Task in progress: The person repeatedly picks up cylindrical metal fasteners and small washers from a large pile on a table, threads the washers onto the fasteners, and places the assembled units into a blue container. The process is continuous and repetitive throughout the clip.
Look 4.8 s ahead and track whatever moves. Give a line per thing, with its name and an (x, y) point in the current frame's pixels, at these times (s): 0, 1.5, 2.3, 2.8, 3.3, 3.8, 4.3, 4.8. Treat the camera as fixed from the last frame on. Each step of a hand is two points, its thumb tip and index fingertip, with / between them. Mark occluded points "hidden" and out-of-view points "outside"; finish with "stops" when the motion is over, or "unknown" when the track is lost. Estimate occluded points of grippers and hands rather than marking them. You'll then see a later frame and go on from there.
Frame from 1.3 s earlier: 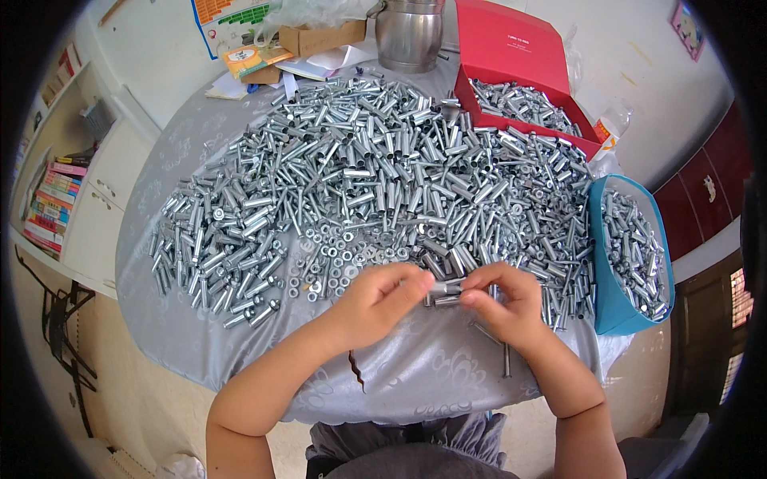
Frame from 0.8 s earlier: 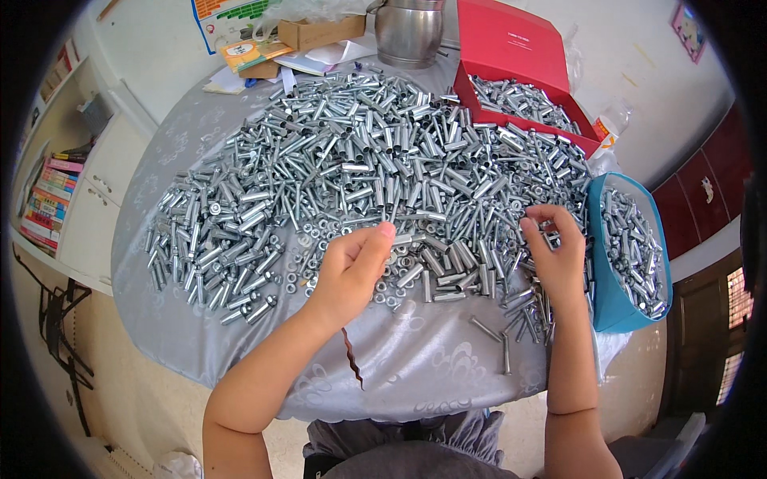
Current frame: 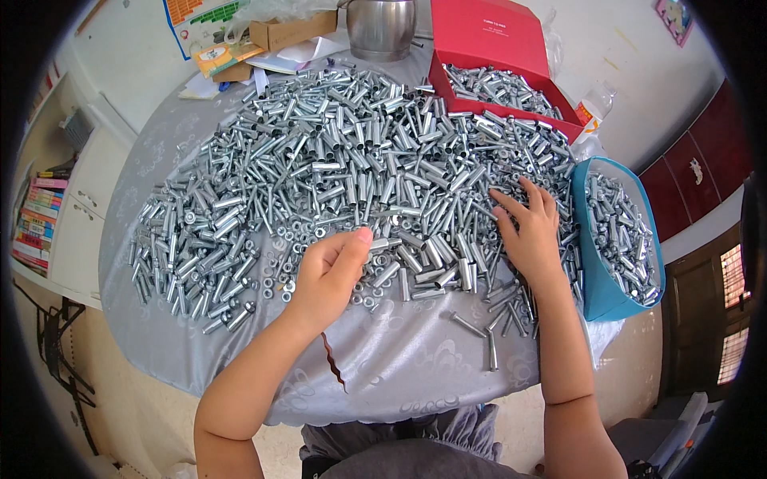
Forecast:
silver sleeve anchor bolt: (378, 244) (418, 282) (418, 286) (403, 278) (386, 265) (389, 265) (391, 270) (406, 280)
small flat washer: hidden (438, 282) (432, 288) (418, 280) (401, 265) (404, 265) (406, 271) (421, 281)
small spring washer: hidden hidden hidden hidden hidden hidden (530, 207) (458, 300)
left hand: (364, 231)/(357, 271) (407, 273)/(404, 299) (407, 270)/(395, 308) (386, 247)/(372, 296) (370, 235)/(356, 282) (372, 231)/(356, 283) (378, 240)/(364, 286) (395, 253)/(379, 297)
right hand: (505, 214)/(503, 195) (443, 284)/(444, 276) (434, 296)/(435, 284) (437, 305)/(435, 278) (474, 244)/(475, 229) (526, 213)/(529, 201) (528, 210)/(530, 207) (460, 302)/(455, 293)

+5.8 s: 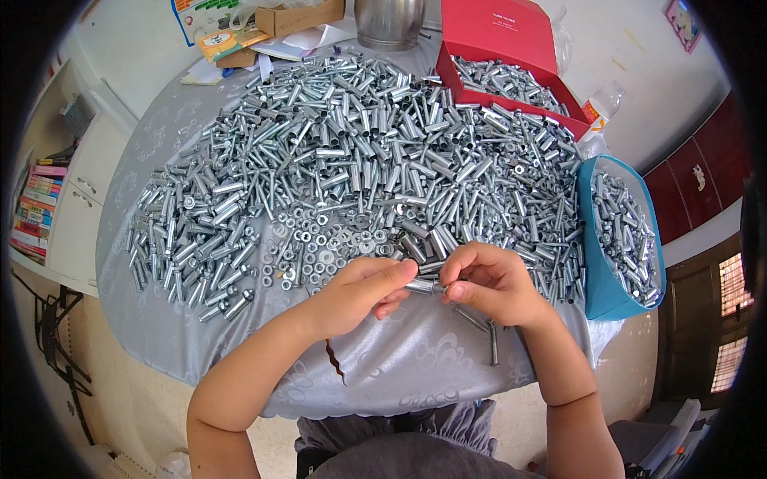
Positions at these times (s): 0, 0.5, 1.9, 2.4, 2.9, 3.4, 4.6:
silver sleeve anchor bolt: (418, 285) (421, 282) (419, 278) (418, 274) (416, 270) (420, 270) (425, 282)
small hex nut: hidden hidden hidden hidden (490, 209) (446, 270) (450, 284)
left hand: (411, 259)/(389, 300) (410, 257)/(393, 298) (411, 255)/(395, 297) (407, 251)/(391, 293) (405, 248)/(390, 289) (407, 252)/(394, 291) (416, 269)/(416, 294)
right hand: (451, 294)/(446, 279) (441, 298)/(445, 280) (496, 210)/(485, 187) (496, 217)/(491, 198) (488, 220)/(486, 190) (444, 285)/(439, 256) (443, 294)/(445, 288)

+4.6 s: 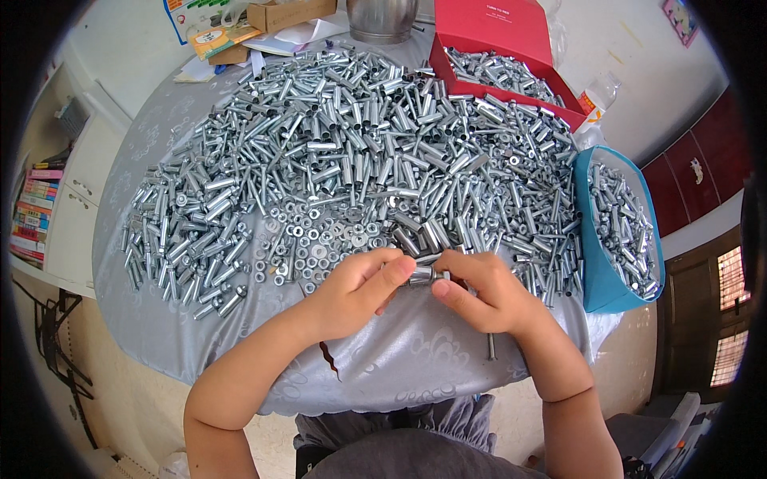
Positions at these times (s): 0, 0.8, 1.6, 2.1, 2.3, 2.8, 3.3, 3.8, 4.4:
right hand: (438, 287)/(440, 282) (438, 295)/(446, 288) (440, 293)/(444, 282) (435, 301)/(439, 274) (438, 298)/(441, 271) (431, 300)/(439, 270) (433, 304)/(442, 276) (433, 294)/(437, 269) (434, 288)/(441, 277)

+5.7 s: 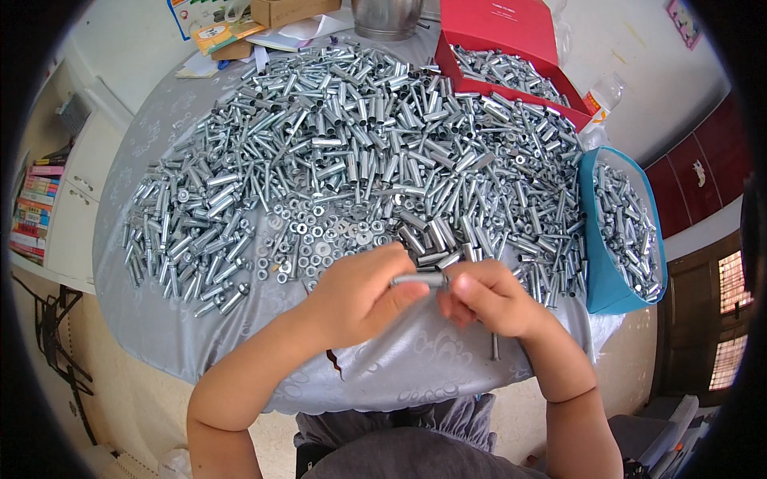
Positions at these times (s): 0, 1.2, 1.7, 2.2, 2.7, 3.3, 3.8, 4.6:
silver threaded bolt: hidden (341, 196) (343, 199) (390, 226) (404, 232) (401, 251) (397, 272) (390, 278)
silver metal sleeve: hidden hidden hidden (438, 244) (449, 226) (421, 251) (409, 269) (401, 275)
silver metal sleeve: hidden (428, 279) (434, 305) (443, 310) stops
left hand: (417, 281)/(398, 277) (324, 203)/(323, 195) (329, 200)/(324, 196) (378, 229)/(375, 221) (388, 230)/(387, 232) (401, 241)/(411, 228) (430, 283)/(427, 258) (426, 282)/(414, 268)
right hand: (456, 275)/(454, 309) (434, 263)/(423, 232) (436, 257)/(427, 233) (438, 254)/(440, 239) (466, 229)/(470, 216) (438, 261)/(443, 239) (434, 274)/(432, 258) (434, 273)/(426, 261)

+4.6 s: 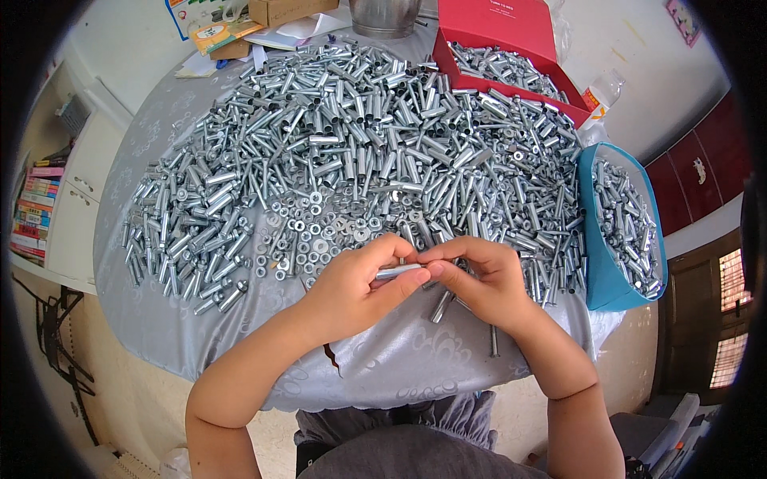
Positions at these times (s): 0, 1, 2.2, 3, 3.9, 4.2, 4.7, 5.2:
silver threaded bolt: (387, 274) (375, 262) (377, 263) (372, 259) (370, 257) (343, 234) stops
silver metal sleeve: (398, 272) (385, 260) (386, 261) (382, 255) (380, 253) (351, 230) stops
small bunch of flat washers: hidden hidden hidden (539, 173) (474, 230) (445, 291) (401, 291) (393, 292)
small flat washer: hidden hidden hidden hidden hidden hidden (416, 293) (417, 316)
left hand: (423, 279)/(411, 265) (410, 268)/(399, 256) (412, 268)/(400, 257) (405, 260)/(398, 249) (405, 259)/(394, 247) (383, 227)/(373, 221) stops
right hand: (431, 270)/(423, 257) (539, 183)/(550, 158) (545, 176)/(546, 173) (546, 167)/(543, 164) (482, 216)/(469, 216) (425, 303)/(415, 297) (433, 298)/(400, 274) (438, 308)/(399, 277)

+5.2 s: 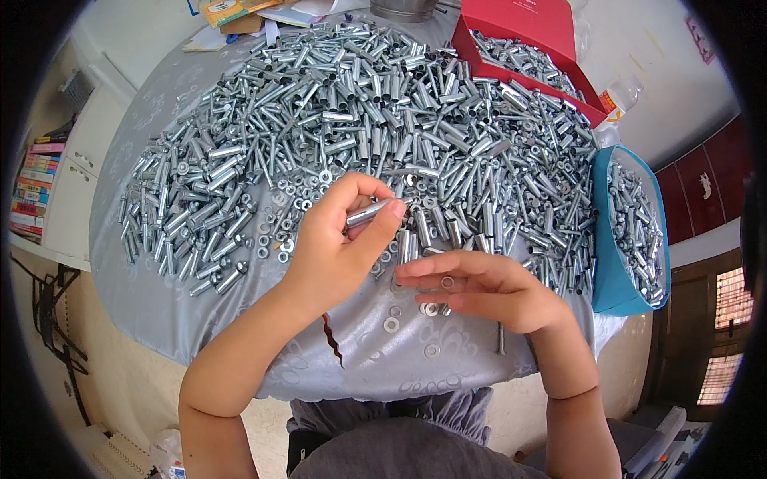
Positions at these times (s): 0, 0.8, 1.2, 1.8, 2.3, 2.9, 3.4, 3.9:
silver threaded bolt: (357, 217) (358, 217) (368, 227) (381, 250) (391, 264) (417, 273) (378, 231) (354, 220)
silver metal sleeve: (367, 213) (367, 214) (378, 224) (391, 251) (401, 267) (421, 274) (387, 229) (361, 217)
small flat washer: (430, 308) (433, 311) (432, 306) (460, 269) (447, 278) (444, 279) hidden hidden
left hand: (400, 209)/(389, 201) (399, 210)/(388, 202) (409, 225)/(398, 215) (423, 260)/(414, 251) (433, 281)/(427, 272) (453, 297)/(440, 269) (427, 239)/(424, 224) (396, 209)/(399, 216)
right hand: (452, 301)/(414, 266) (447, 315)/(448, 296) (443, 310)/(447, 300) (465, 279)/(466, 270) (457, 284)/(454, 277) (450, 282)/(441, 271) (480, 233)/(482, 218) (481, 230)/(475, 218)

